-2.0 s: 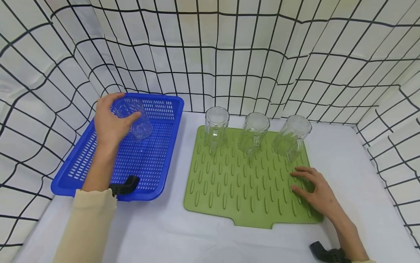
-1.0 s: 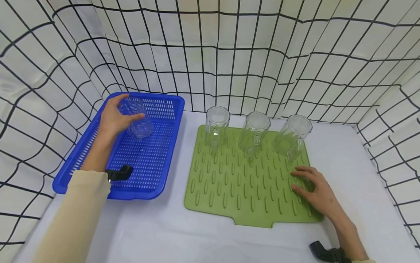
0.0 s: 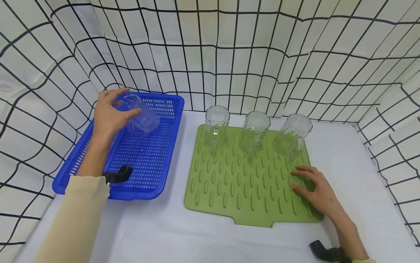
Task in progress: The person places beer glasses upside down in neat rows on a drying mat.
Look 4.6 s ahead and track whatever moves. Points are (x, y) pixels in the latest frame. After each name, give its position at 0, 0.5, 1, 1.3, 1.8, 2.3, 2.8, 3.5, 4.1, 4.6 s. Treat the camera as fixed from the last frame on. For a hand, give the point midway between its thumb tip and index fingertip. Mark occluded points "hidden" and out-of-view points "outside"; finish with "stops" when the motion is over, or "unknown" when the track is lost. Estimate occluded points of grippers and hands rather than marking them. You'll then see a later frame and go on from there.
clear glass beer mug: (139, 113) (144, 105) (150, 98) (154, 96) (162, 94) (172, 93) (176, 94) (188, 100) (197, 104) (208, 106)
left hand: (127, 99) (128, 93) (131, 90) (131, 89) (136, 87) (144, 90) (149, 92) (161, 98) (170, 100) (180, 102)

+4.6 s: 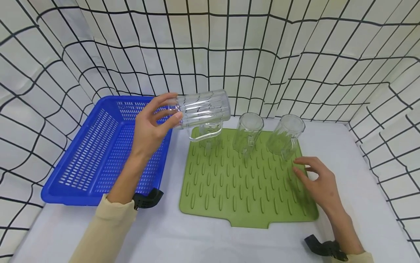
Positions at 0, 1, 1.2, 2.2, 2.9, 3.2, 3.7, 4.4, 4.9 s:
clear glass beer mug: (200, 109) (219, 117) (223, 119) (241, 132) (246, 135) (247, 136) (254, 138) (264, 147) (267, 152)
left hand: (172, 105) (190, 113) (194, 115) (213, 126) (216, 128) (215, 127) (213, 131) (214, 151) (216, 168)
right hand: (285, 164) (275, 152) (270, 149) (261, 137) (262, 137) (263, 137) (270, 137) (274, 141) (275, 146)

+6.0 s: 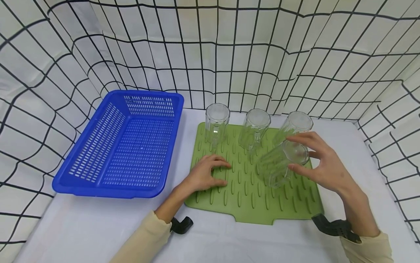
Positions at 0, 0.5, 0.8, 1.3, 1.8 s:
right hand: (278, 152) (274, 155) (272, 156) (270, 155) unknown

